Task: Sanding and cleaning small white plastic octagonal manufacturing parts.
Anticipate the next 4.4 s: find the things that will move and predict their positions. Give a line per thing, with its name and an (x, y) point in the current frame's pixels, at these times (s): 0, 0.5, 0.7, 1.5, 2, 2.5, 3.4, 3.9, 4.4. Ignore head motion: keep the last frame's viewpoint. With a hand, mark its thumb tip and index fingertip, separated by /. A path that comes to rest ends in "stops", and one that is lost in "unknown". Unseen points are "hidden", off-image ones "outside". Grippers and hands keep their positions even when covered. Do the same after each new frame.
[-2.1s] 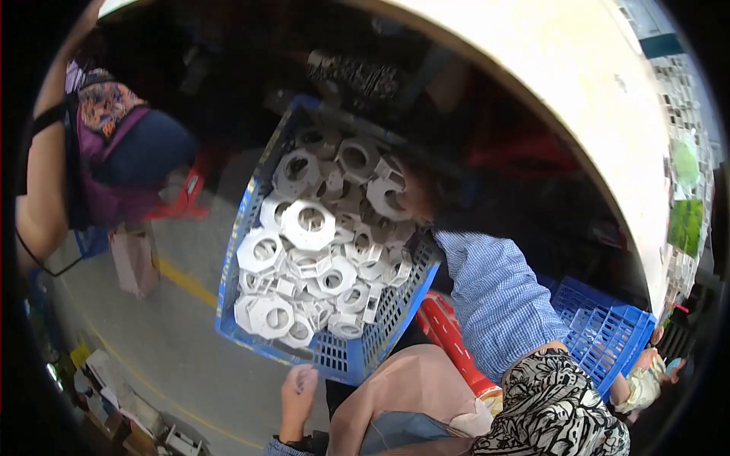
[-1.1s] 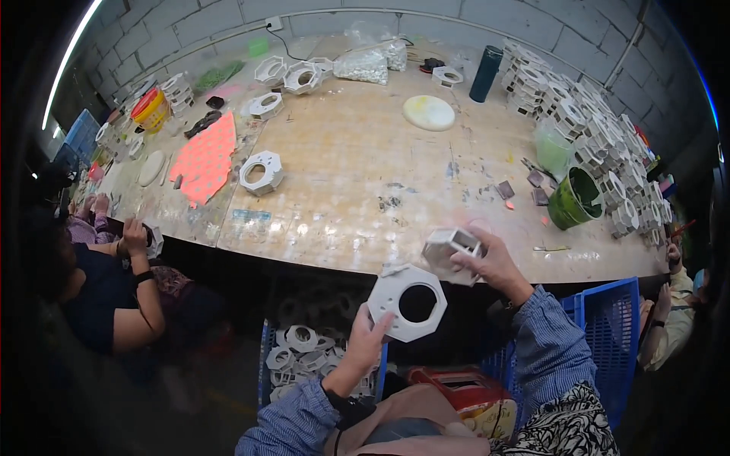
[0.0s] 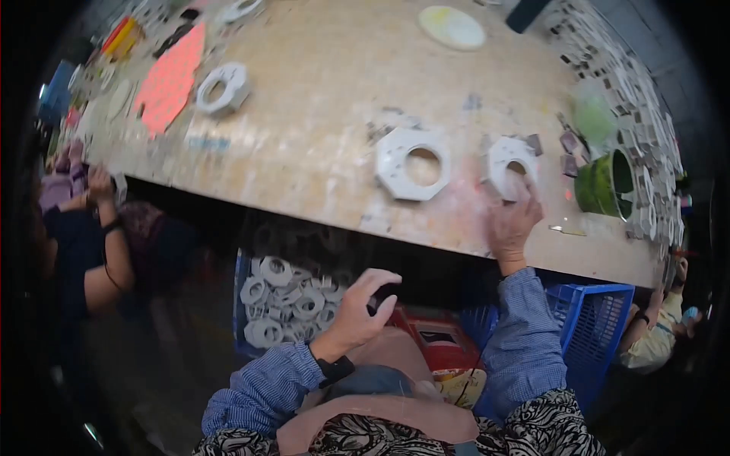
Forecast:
white octagonal plastic part: (266, 240) (266, 240) (266, 240) (281, 231) (338, 269) (524, 153) (523, 164) stops
white octagonal plastic part: (276, 270) (276, 270) (284, 264) (281, 262) (319, 337) (504, 197) (406, 142) (422, 149) (422, 149)
left hand: (391, 301)/(395, 278) (294, 359)/(296, 356) (288, 376)/(290, 374) (281, 373)/(283, 370) (263, 352)/(265, 346) (269, 335)/(272, 330) (287, 347)/(290, 344) (271, 394)/(272, 392) (276, 377)/(276, 372)
right hand: (501, 202)/(520, 180) (301, 285)/(315, 263) (291, 259)/(306, 259) (287, 260)/(290, 247) (346, 318)/(337, 276) (503, 181)/(514, 151) (421, 136)/(435, 130) (537, 223)/(542, 217) (536, 225)/(539, 217)

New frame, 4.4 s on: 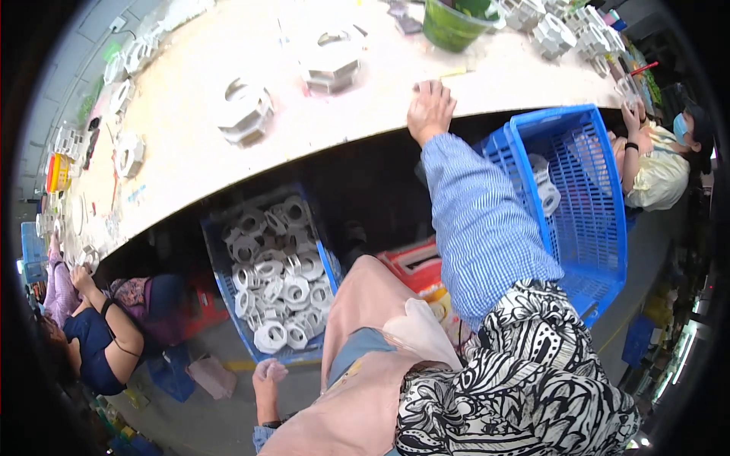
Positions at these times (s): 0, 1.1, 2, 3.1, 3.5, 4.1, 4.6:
left hand: (272, 362)/(275, 360) (220, 226)/(216, 236) (193, 278)/(190, 279) (269, 271)/(271, 278) (284, 259)/(278, 256) (336, 247)/(330, 255) (332, 247)/(334, 249)

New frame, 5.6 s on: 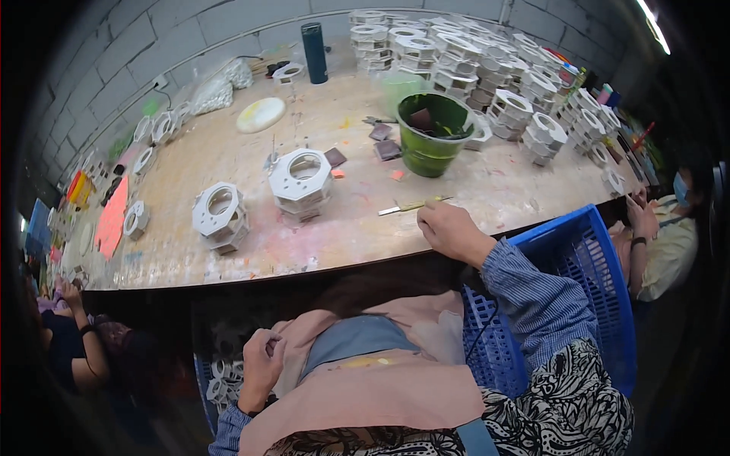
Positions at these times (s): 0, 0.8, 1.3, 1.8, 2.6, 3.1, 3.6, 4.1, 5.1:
white octagonal plastic part: (227, 234) (227, 234) (227, 234) (227, 234) (227, 234) (227, 234) (227, 234) (227, 234) (246, 195)
white octagonal plastic part: (219, 210) (219, 210) (219, 210) (219, 210) (219, 210) (219, 210) (219, 210) (219, 210) (241, 173)
brown sandpaper piece: (421, 120) (421, 120) (421, 120) (421, 120) (424, 104) (318, 243) (320, 261) (323, 276) (316, 221)
left hand: (283, 341)/(280, 340) (304, 319)/(302, 314) (286, 286)/(277, 289) (246, 275)/(242, 278) (321, 293)/(320, 293) (284, 239)/(319, 234) (325, 264)/(324, 251) (317, 281)/(321, 273) (240, 199)/(241, 194)
right hand: (422, 224)/(425, 224) (402, 290)/(405, 277) (646, 237)/(641, 228) unknown

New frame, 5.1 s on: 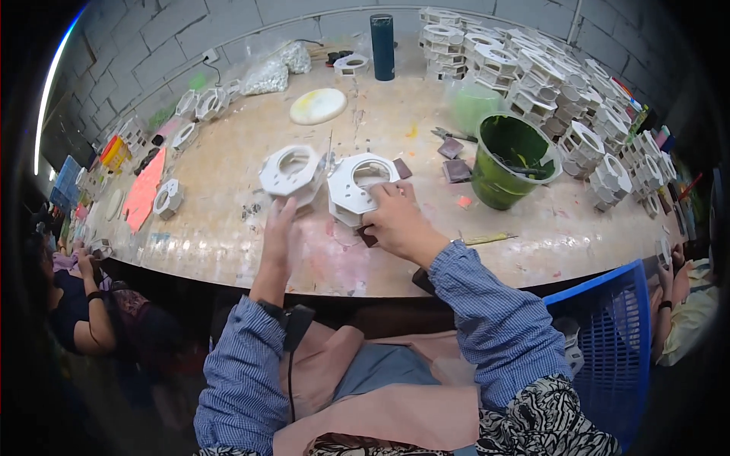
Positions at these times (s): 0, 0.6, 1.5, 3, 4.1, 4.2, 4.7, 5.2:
white octagonal plastic part: (360, 213) (393, 178) stops
white octagonal plastic part: (364, 185) (394, 213) (347, 246) (371, 256) (343, 257) (349, 254) (367, 247) (366, 243)
brown sandpaper piece: (368, 236) (402, 270) (380, 249) (434, 252) (361, 249) (389, 251) stops
left hand: (286, 201)/(288, 193) (331, 197)/(371, 198) (334, 260)/(313, 243) (358, 262)/(342, 233) (333, 261)/(315, 237) (343, 261)/(325, 240) (355, 256)/(329, 234) (351, 258)/(326, 233)
right hand: (370, 234)/(368, 227) (406, 274)/(406, 270) (385, 256)/(384, 245) (429, 246)/(425, 248) (382, 252)/(386, 234) (386, 251)/(394, 243) (390, 253)/(397, 237) (386, 257)/(390, 237)

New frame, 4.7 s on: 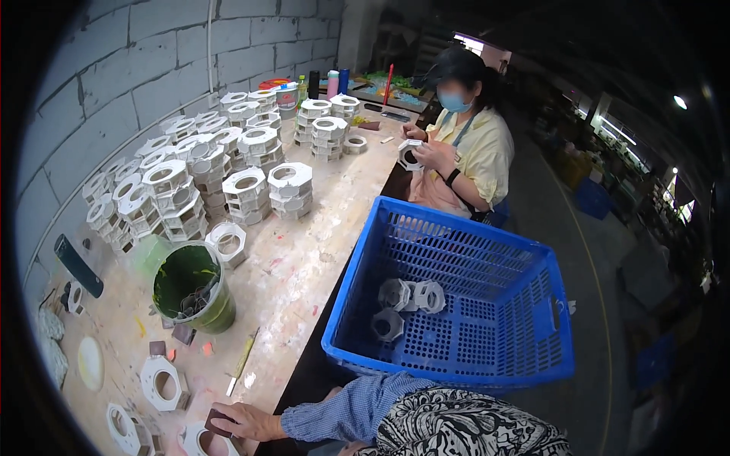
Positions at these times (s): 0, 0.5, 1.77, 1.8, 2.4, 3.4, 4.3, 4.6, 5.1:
white octagonal plastic part: (211, 442) (208, 439) (214, 426) (214, 429) (210, 446) (210, 446) (218, 439) stops
brown sandpaper piece: (220, 422) (220, 424) (230, 385) (229, 386) (234, 412) (251, 440) (219, 450) (222, 452) (222, 410)
left hand: outside/(192, 455) outside/(190, 455) (221, 423)/(192, 432) (221, 423)/(192, 433) (236, 417)/(226, 420) outside (249, 454)/outside stops
right hand: (224, 427)/(214, 413) (228, 430)/(213, 417) (235, 395)/(228, 381) (238, 399)/(228, 381) (228, 415)/(227, 407) (242, 441)/(247, 440) (218, 451)/(222, 443) (224, 452)/(223, 446) (214, 411)/(215, 406)

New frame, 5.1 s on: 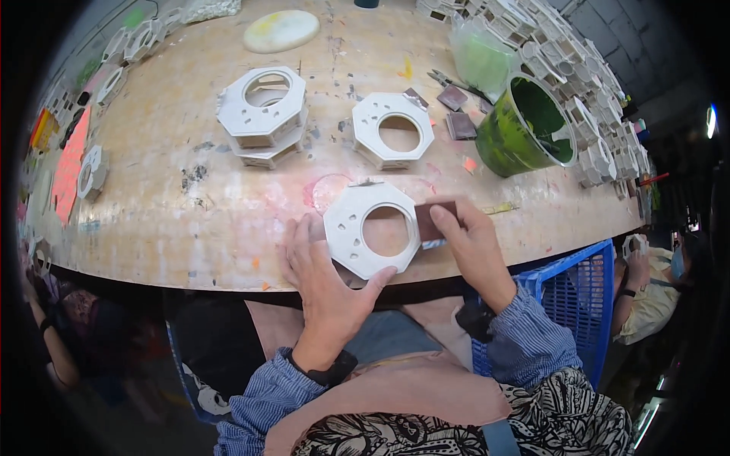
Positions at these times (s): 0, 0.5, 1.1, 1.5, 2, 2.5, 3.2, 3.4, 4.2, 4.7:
white octagonal plastic part: (372, 230) (387, 210) stops
brown sandpaper piece: (436, 220) (417, 175) (368, 231) (355, 207) (382, 257) (380, 184) (372, 234) (388, 260) (361, 237) (357, 230)
left hand: (384, 273)/(322, 222) (377, 286)/(361, 259) (388, 248)/(344, 195) (387, 246)/(348, 193) (381, 246)/(342, 197) (381, 250)/(346, 196) (380, 247)/(344, 198) (376, 243)/(338, 197) (376, 239)/(341, 200) (380, 251)/(340, 202)
right hand: (431, 212)/(427, 207) (416, 163)/(410, 169) (372, 215)/(387, 227) (361, 200)/(370, 203) (383, 243)/(390, 242) (378, 184)/(384, 185) (380, 227)/(384, 225) (389, 248)/(402, 254) (359, 217)/(376, 227) (355, 211)/(372, 220)

